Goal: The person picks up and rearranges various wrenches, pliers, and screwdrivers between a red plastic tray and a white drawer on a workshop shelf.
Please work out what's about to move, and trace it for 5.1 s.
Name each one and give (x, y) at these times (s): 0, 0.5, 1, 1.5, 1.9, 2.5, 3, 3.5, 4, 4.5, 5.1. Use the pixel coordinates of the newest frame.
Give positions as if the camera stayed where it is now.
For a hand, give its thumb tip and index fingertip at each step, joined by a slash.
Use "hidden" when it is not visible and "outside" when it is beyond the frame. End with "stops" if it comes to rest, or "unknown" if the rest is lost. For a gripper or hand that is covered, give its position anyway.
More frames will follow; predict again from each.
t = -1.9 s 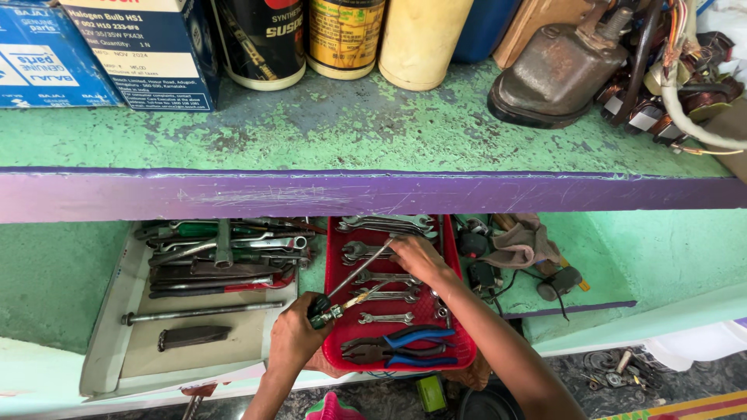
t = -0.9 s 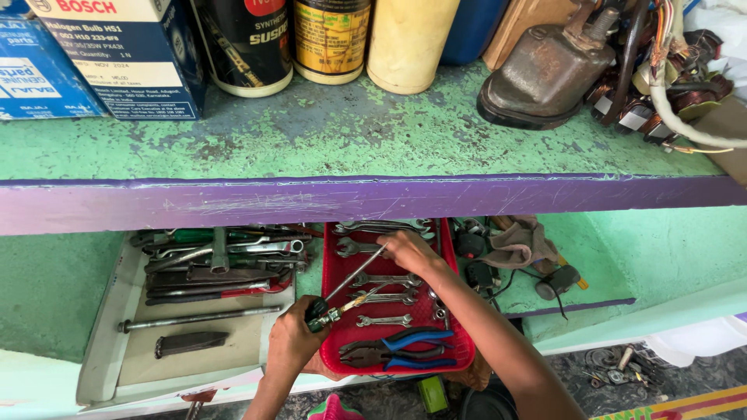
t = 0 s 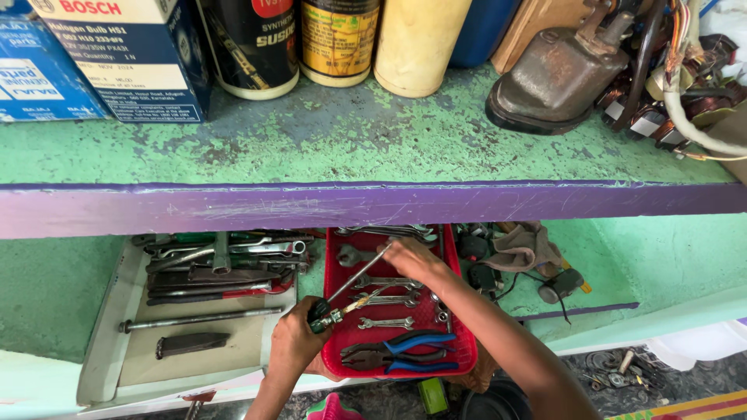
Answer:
black-handled long screwdriver: (347, 285) (345, 285) (346, 286) (346, 285) (348, 284) (347, 283) (348, 283) (347, 285) (336, 286) stops
right hand: (394, 254)/(381, 248) (389, 247)/(385, 249) (383, 259)/(386, 245) (381, 256)/(385, 242) (383, 260)/(385, 241) (391, 284)/(387, 274) (400, 276)/(386, 260) (395, 298)/(392, 283) (390, 303)/(378, 287) (389, 290)/(386, 285) (385, 322)/(384, 304)

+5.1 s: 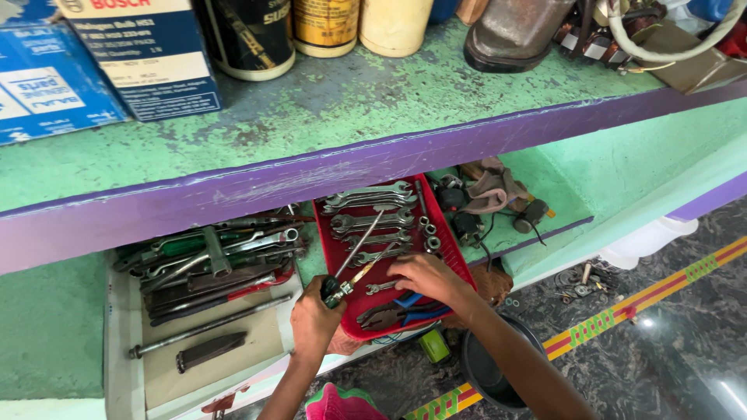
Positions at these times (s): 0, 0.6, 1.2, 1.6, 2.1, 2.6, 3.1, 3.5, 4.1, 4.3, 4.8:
black-handled long screwdriver: (349, 259) (349, 260) (369, 270) (396, 283) (413, 278) (411, 281) (388, 287) stops
green tester screwdriver with worn shaft: (349, 286) (348, 288) (356, 297) (385, 290) (413, 260) (442, 231) (410, 259) (395, 253) (381, 302) stops
left hand: (343, 301)/(329, 281) (342, 301)/(328, 282) (344, 304)/(334, 280) (375, 301)/(369, 274) (383, 291)/(379, 270) (381, 295)/(381, 283) (371, 293)/(367, 278) (354, 276)/(352, 259) (357, 312)/(362, 302) (359, 308)/(363, 303) (264, 294)/(265, 285)
right hand: (395, 287)/(390, 271) (394, 276)/(387, 267) (413, 250)/(411, 240) (419, 271)/(414, 261) (446, 246)/(442, 247) (486, 233)/(483, 226) (451, 256)/(448, 249) (430, 261)/(428, 257) (415, 291)/(414, 285) (415, 289)/(416, 284) (407, 275)/(408, 270)

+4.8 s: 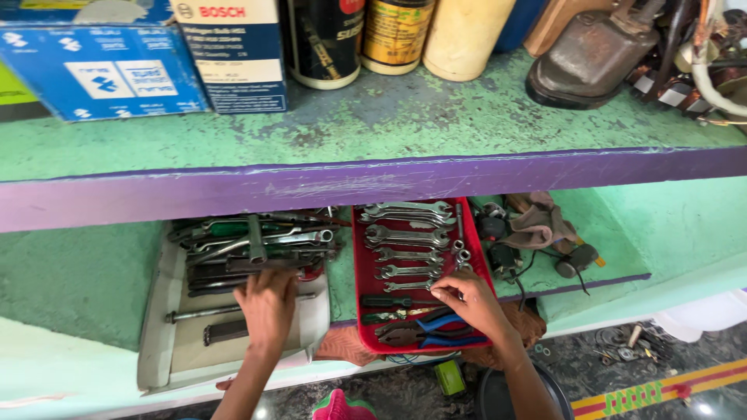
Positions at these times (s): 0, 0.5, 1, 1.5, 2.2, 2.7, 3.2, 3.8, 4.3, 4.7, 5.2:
green screwdriver with yellow shaft: (246, 228) (246, 228) (246, 228) (246, 225) (241, 225) (258, 216) (426, 298) (418, 305) (412, 304) (411, 307) hidden
left hand: (294, 284)/(295, 276) (250, 248)/(249, 246) (225, 234)/(208, 225) (228, 234)/(205, 227) (222, 227)/(202, 214) (222, 230)/(202, 219) (393, 287)/(388, 277) (386, 310)/(390, 297) (381, 312)/(388, 297) (380, 313)/(389, 289) (376, 305)/(385, 301)
right hand: (433, 293)/(435, 288) (423, 288)/(423, 281) (422, 287)/(422, 280) (421, 285)/(421, 278) (423, 286)/(424, 278) (432, 283)/(433, 275) (446, 303)/(444, 290) (433, 305)/(431, 298) (437, 294)/(433, 286) (422, 295)/(421, 286) (317, 249)/(314, 242)

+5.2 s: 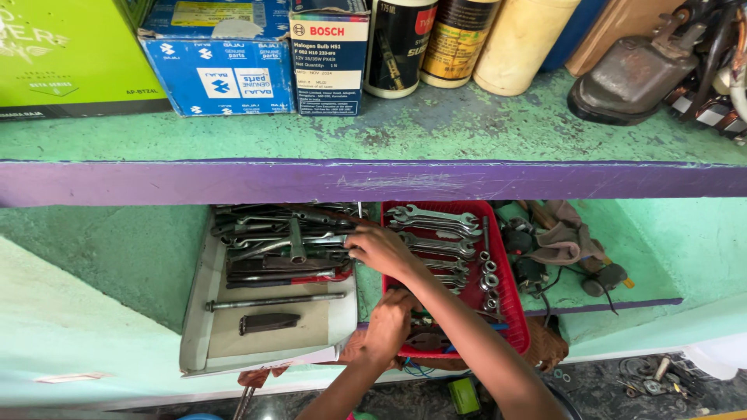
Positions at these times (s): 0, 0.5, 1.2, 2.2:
dark green-handled screwdriver: hidden hidden (454, 280) (446, 306)
left hand: (405, 310)/(414, 307) (401, 311)/(411, 304) (407, 307)/(421, 292) (423, 330)/(432, 305)
right hand: (351, 253)/(349, 246) (343, 252)/(345, 247) (475, 290)/(478, 284) (476, 316)/(475, 311)

